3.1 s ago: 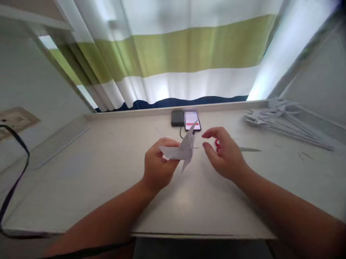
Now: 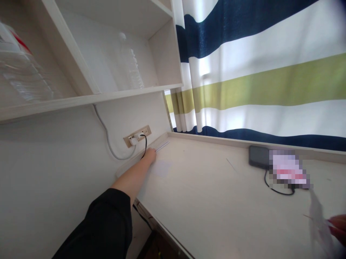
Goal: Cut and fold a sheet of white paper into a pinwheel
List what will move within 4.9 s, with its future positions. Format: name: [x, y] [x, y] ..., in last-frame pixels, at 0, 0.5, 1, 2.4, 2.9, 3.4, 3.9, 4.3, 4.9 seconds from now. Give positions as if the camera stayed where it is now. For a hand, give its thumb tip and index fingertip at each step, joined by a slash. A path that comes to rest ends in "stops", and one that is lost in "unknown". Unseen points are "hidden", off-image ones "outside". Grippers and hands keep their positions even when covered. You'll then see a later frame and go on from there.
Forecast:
white paper pinwheel head: hidden hidden [334, 219] [342, 202] [315, 208] [341, 199] outside outside outside
rolled white paper stick: hidden hidden [189, 156] [288, 202] [266, 177] [245, 168] [265, 184] [268, 190] [316, 246]

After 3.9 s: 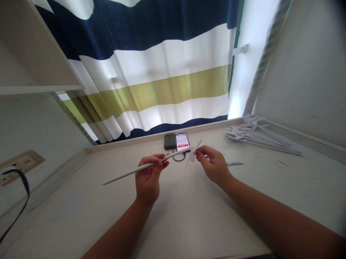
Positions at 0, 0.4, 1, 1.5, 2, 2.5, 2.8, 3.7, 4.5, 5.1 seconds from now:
white paper pinwheel head: [193, 153] [193, 150] [196, 151] [193, 152] [190, 157] [188, 158] [191, 158] [190, 161] stops
rolled white paper stick: [147, 165] [147, 169] [163, 191] [171, 195] [183, 199] [177, 203] [172, 204] [171, 207] [170, 210] [171, 210]
left hand: [162, 163]/[159, 162] [164, 166]/[162, 165] [177, 181]/[182, 179] [181, 182]/[190, 172] [187, 186]/[189, 178] [185, 182]/[184, 161] [184, 182]/[186, 163] [184, 182]/[186, 165] [185, 184]/[188, 167] [185, 185]/[188, 167]
right hand: [197, 153]/[195, 156] [197, 153]/[196, 157] [198, 152]/[195, 155] [197, 152]/[196, 157] [193, 156]/[193, 161] [192, 159]/[192, 163] [192, 161]/[192, 165] [192, 163]/[192, 169] [192, 166]/[188, 169] [191, 165]/[192, 170]

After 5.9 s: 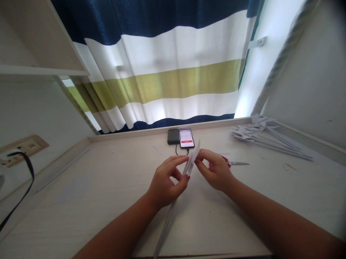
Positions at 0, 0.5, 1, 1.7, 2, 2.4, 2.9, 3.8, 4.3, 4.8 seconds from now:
white paper pinwheel head: [193, 157] [192, 158] [193, 157] [192, 159] [191, 160] [191, 159] [190, 158] [188, 153] [178, 142] [181, 142]
rolled white paper stick: [174, 202] [173, 202] [173, 201] [172, 204] [172, 203] [172, 203] [172, 202] [174, 199] [174, 191] [176, 183]
left hand: [186, 178]/[190, 159] [186, 177]/[187, 155] [186, 176]/[188, 156] [186, 178]/[188, 154] [186, 179]/[187, 154] [185, 178]/[189, 155] [184, 178]/[188, 154] [190, 185]/[183, 151] [192, 188]/[170, 145] [190, 190]/[169, 149]
right hand: [196, 162]/[194, 164] [196, 161]/[196, 165] [196, 160]/[197, 165] [196, 161]/[196, 165] [195, 162]/[196, 166] [196, 163]/[194, 166] [198, 160]/[196, 164] [200, 157]/[196, 162] [176, 234]/[167, 219] [181, 219]/[175, 227]

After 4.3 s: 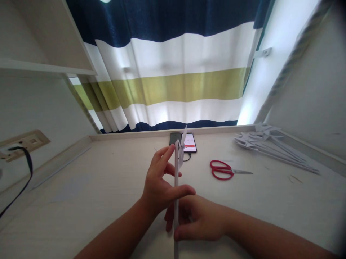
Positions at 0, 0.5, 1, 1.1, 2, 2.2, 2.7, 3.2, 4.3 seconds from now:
white paper pinwheel head: [182, 146] [185, 147] [186, 148] [184, 147] [164, 135] [168, 127] [233, 117] hidden hidden
rolled white paper stick: [176, 198] [179, 189] [178, 187] [178, 186] [177, 169] [181, 158] [252, 136] hidden hidden
left hand: [196, 196]/[175, 149] [193, 198]/[174, 153] [177, 189]/[174, 152] [179, 191]/[172, 152] [173, 165]/[166, 144] [176, 164]/[170, 145] [177, 163]/[174, 150] [176, 169]/[176, 163] [144, 170]/[144, 164]
right hand: [176, 245]/[167, 227] [182, 228]/[175, 237] [180, 226]/[177, 232] [180, 225]/[178, 229] [182, 199]/[179, 197] [187, 184]/[184, 182] [257, 153]/[255, 148] unknown

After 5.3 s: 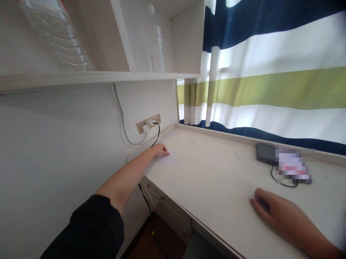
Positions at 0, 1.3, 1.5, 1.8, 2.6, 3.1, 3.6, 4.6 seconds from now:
square sheet of white paper: hidden [184, 144] [212, 154] [277, 189] [316, 195] [319, 208] [319, 232] [307, 202]
right hand: [252, 202]/[262, 209] [256, 201]/[260, 204] [258, 198]/[257, 192] [298, 195]/[291, 195] outside/[337, 199] outside/[337, 200] [336, 218]/[316, 208] [326, 217]/[329, 231]

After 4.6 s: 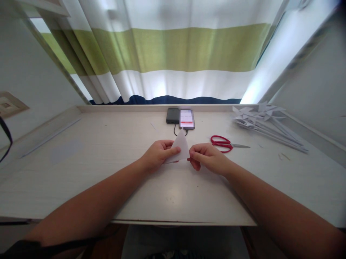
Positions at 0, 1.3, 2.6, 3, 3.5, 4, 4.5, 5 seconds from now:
square sheet of white paper: [180, 149] [182, 150] [189, 141] [185, 146] [174, 164] [173, 169] [174, 167] [175, 165]
left hand: [182, 149]/[184, 146] [177, 163]/[178, 164] [175, 155]/[173, 157] [175, 161]/[175, 159] [178, 142]/[177, 146] [176, 146]/[178, 145] [173, 143]/[175, 142] [179, 162]/[183, 152]
right hand: [189, 154]/[191, 162] [192, 156]/[193, 163] [197, 147]/[201, 155] [193, 152]/[198, 160] [184, 166]/[189, 172] [185, 170]/[192, 175] stops

